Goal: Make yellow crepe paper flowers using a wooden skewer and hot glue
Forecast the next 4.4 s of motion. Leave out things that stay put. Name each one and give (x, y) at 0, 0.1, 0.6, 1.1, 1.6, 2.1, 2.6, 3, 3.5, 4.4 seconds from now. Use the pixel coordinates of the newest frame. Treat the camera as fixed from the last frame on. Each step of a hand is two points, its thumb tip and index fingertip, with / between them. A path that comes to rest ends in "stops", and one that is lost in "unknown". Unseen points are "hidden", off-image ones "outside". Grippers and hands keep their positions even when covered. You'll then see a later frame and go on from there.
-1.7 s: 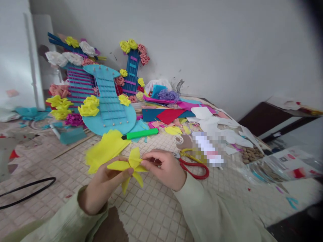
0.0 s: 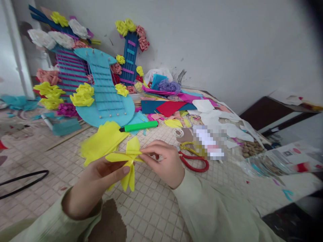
yellow crepe paper flower: (128, 161) (128, 162) (128, 161) (127, 162) (127, 163) (128, 164) (125, 165) (102, 152) (128, 171) (132, 170)
wooden skewer: (151, 155) (151, 156) (153, 159) (153, 161) (152, 161) (152, 162) (147, 165) (147, 152) (151, 164) (151, 162)
left hand: (131, 166)/(130, 158) (132, 167)/(130, 159) (132, 166)/(131, 155) (132, 167)/(130, 157) (132, 169)/(129, 158) (131, 167)/(127, 159) (130, 164)/(127, 161) (108, 160)/(105, 152) (135, 167)/(132, 161) (126, 167)/(135, 156)
right hand: (141, 155)/(139, 154) (141, 155)/(139, 155) (141, 155)/(144, 162) (142, 155)/(145, 166) (142, 156)/(145, 167) (141, 156)/(145, 168) (137, 161)/(136, 165) (143, 153)/(142, 152) (134, 168)/(141, 168) (137, 165)/(141, 166)

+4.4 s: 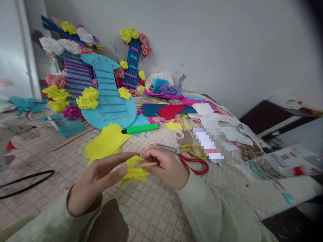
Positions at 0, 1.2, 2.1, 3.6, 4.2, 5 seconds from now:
yellow crepe paper flower: (134, 170) (132, 174) (132, 186) (135, 187) (134, 185) (134, 183)
left hand: (129, 167)/(137, 157) (135, 170)/(142, 165) (135, 175)/(144, 171) (139, 183)/(147, 176) (139, 178)/(146, 175) (138, 175)/(146, 169)
right hand: (140, 165)/(143, 166) (141, 165)/(139, 162) (146, 169)/(131, 166) (139, 168)/(137, 165) stops

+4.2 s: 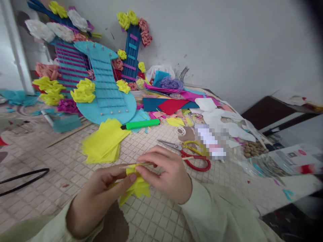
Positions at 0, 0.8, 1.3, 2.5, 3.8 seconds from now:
yellow crepe paper flower: (135, 184) (134, 183) (133, 182) (132, 180) (128, 171)
left hand: (140, 177)/(148, 173) (138, 174)/(147, 167) (138, 173)/(146, 167) (134, 172)/(137, 166) (134, 173)/(133, 167)
right hand: (139, 167)/(137, 163) (138, 167)/(136, 163) (138, 168)/(133, 166) (141, 168)/(137, 169) (143, 161)/(141, 163)

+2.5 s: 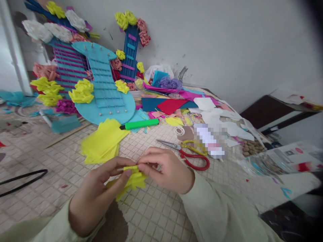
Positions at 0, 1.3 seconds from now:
yellow crepe paper flower: (130, 179) (127, 171)
right hand: (139, 167)/(135, 168) (142, 161)/(139, 162)

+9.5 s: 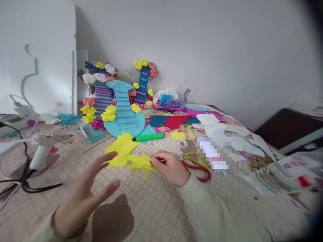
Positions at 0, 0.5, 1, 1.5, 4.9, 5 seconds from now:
yellow crepe paper flower: (141, 163) (142, 164) (137, 172) (136, 173) (122, 165) (122, 162)
wooden skewer: (159, 161) (161, 160) (156, 165) (155, 166) (123, 161) (123, 158)
left hand: (116, 181)/(115, 156) (132, 171)/(141, 161) (140, 173)/(143, 166) (139, 175)/(140, 167) (129, 159)/(129, 160) (127, 157)/(127, 158)
right hand: (151, 160)/(149, 164) (152, 160)/(150, 165) (149, 165)/(145, 169) (148, 166)/(145, 170) unknown

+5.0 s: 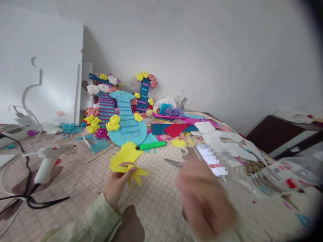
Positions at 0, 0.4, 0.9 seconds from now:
wooden skewer: (131, 168) (143, 168) (161, 160)
left hand: (135, 166)/(135, 167) (135, 167)/(133, 166) (130, 163)/(129, 164)
right hand: (157, 173)/(152, 162) (143, 170)/(147, 180) (153, 164)/(154, 168)

